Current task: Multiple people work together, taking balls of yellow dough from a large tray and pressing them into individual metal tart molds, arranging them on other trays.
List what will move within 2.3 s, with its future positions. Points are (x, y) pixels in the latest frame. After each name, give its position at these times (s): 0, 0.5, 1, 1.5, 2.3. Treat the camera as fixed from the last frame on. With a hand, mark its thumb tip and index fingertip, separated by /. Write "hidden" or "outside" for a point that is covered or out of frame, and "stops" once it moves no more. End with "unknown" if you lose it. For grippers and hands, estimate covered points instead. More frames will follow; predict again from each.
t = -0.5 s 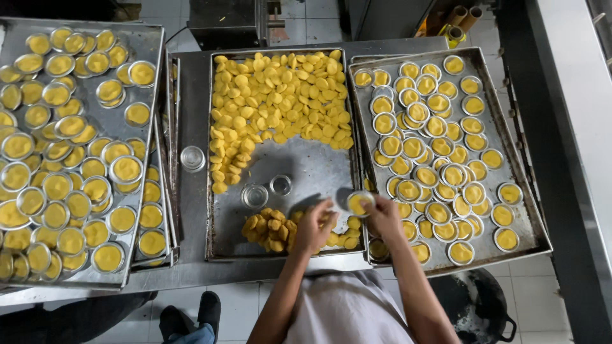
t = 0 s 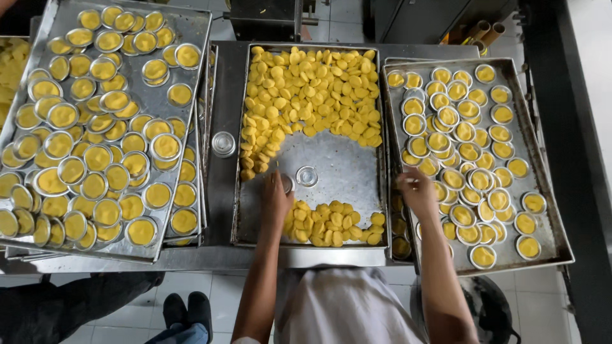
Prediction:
round metal tart mold: (283, 184) (291, 188) (352, 211) (379, 226) (475, 181)
piece of yellow dough: hidden (344, 224) (358, 213) (374, 225) (477, 180)
left hand: (292, 193)/(277, 171) (307, 203)/(289, 174) (351, 211)/(351, 219) (384, 232)/(376, 227) (295, 194)/(277, 172)
right hand: (400, 179)/(402, 171) (342, 234)/(340, 222) (349, 216)/(348, 206) (372, 220)/(370, 213) (462, 182)/(487, 174)

